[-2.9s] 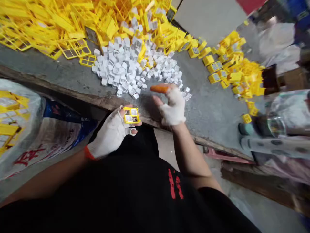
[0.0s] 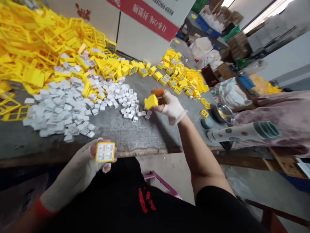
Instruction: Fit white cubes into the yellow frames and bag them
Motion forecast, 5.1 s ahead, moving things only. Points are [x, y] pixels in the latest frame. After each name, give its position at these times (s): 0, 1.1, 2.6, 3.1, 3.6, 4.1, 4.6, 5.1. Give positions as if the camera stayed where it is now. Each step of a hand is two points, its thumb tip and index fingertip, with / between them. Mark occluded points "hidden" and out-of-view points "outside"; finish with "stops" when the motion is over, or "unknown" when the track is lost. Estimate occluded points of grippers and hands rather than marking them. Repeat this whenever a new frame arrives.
yellow four-slot frame: [16, 114] [16, 114] [16, 114] [16, 114] [16, 114] [16, 114] [16, 114] [85, 107]
yellow box-shaped housing: [151, 102] [109, 177] hidden hidden hidden hidden hidden hidden
heap of white cubes: [68, 109] [68, 109] [68, 109] [68, 109] [68, 109] [87, 104] [126, 100] [130, 98]
right hand: [147, 107]/[150, 95] [109, 196]/[103, 163] outside/[13, 214] [18, 108]/[24, 99] [33, 99]/[30, 96] [67, 142]/[60, 137] [130, 109]/[129, 111] [136, 107]/[133, 106]

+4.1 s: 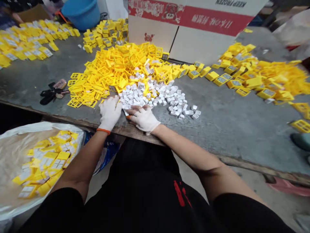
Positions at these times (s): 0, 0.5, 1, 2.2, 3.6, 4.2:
yellow four-slot frame: [112, 105] [112, 105] [141, 101] [137, 140] [148, 140] [148, 147]
small white cube: hidden hidden hidden [166, 119] [150, 137] hidden
small white cube: hidden hidden hidden hidden [167, 119] [148, 140]
heap of white cubes: [148, 97] [176, 97] [180, 95] [174, 106] stops
left hand: [120, 103]/[120, 98] [164, 109]/[167, 98] [143, 104]/[139, 97] [131, 138]/[137, 133] [145, 134]/[147, 135] [145, 139]/[151, 140]
right hand: [130, 122]/[126, 119] [178, 106]/[175, 107] [185, 103]/[181, 103] [165, 120]/[163, 118] [165, 126]/[165, 122] [150, 144]/[146, 141]

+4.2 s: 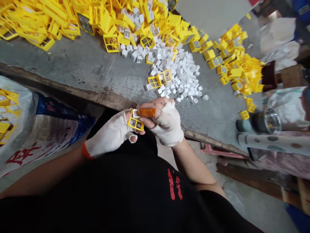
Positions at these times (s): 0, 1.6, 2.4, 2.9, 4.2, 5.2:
yellow four-slot frame: [136, 122] [134, 112] [133, 113] [127, 114] [83, 80] [136, 87]
small white cube: hidden [159, 90] [139, 115] [132, 116] hidden hidden
left hand: [134, 110]/[139, 114] [135, 110]/[129, 107] [135, 120]/[128, 107] [126, 122]/[126, 112] [77, 77]/[83, 79] [139, 82]/[137, 83]
right hand: [137, 118]/[132, 114] [155, 96]/[155, 92] [134, 120]/[136, 117] [128, 121]/[136, 118] unknown

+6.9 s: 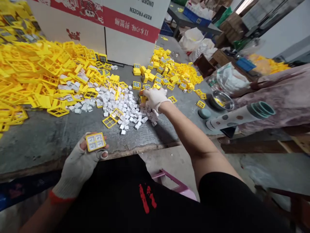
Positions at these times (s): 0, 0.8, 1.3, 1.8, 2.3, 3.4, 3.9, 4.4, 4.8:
yellow four-slot frame: [95, 142] [108, 174] [107, 169] [106, 174] [107, 178] hidden hidden hidden hidden
yellow four-slot frame: [109, 122] [109, 122] [109, 122] [109, 122] [109, 122] [109, 122] [110, 120] [111, 117] [103, 166]
yellow box-shaped housing: [144, 98] [143, 136] [135, 137] [116, 168] [117, 174] hidden hidden hidden hidden
left hand: [89, 139]/[94, 135] [105, 175]/[107, 162] [101, 168]/[103, 160] [105, 170]/[107, 164] [106, 176]/[112, 163] unknown
right hand: [142, 104]/[140, 96] [144, 131]/[148, 128] [136, 143]/[133, 130] [117, 181]/[112, 160] [119, 185]/[116, 163] unknown

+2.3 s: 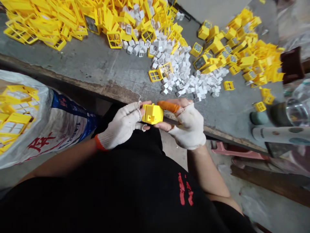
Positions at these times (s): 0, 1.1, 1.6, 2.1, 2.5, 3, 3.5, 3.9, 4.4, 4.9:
yellow four-slot frame: [155, 75] [155, 75] [158, 69] [162, 62] [142, 102] [144, 102] [149, 111] [143, 108] [146, 110] [146, 118]
small white cube: hidden hidden hidden hidden [165, 89] [166, 97] [151, 115] [145, 113] stops
small white cube: hidden hidden hidden hidden hidden hidden hidden [168, 88] [171, 102] [148, 114]

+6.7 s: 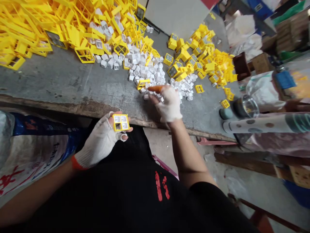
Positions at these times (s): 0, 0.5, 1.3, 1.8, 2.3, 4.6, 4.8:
yellow four-slot frame: [121, 122] [121, 117] [117, 110] [125, 123] [127, 131] hidden hidden
yellow four-slot frame: [143, 84] [143, 84] [143, 84] [143, 84] [143, 84] [137, 92] [119, 116]
yellow box-shaped housing: hidden hidden [173, 68] [149, 114] [140, 129] hidden hidden
small white cube: [146, 95] [135, 114] hidden hidden hidden hidden hidden
left hand: [118, 116]/[118, 115] [123, 123]/[115, 110] [120, 106]/[114, 104] [126, 118]/[124, 114] [125, 127]/[127, 120] unknown
right hand: [144, 100]/[140, 97] [133, 116]/[135, 111] [167, 61]/[174, 65] [147, 121]/[143, 107] [138, 142]/[136, 116] [140, 95]/[135, 97] [124, 119]/[119, 118]

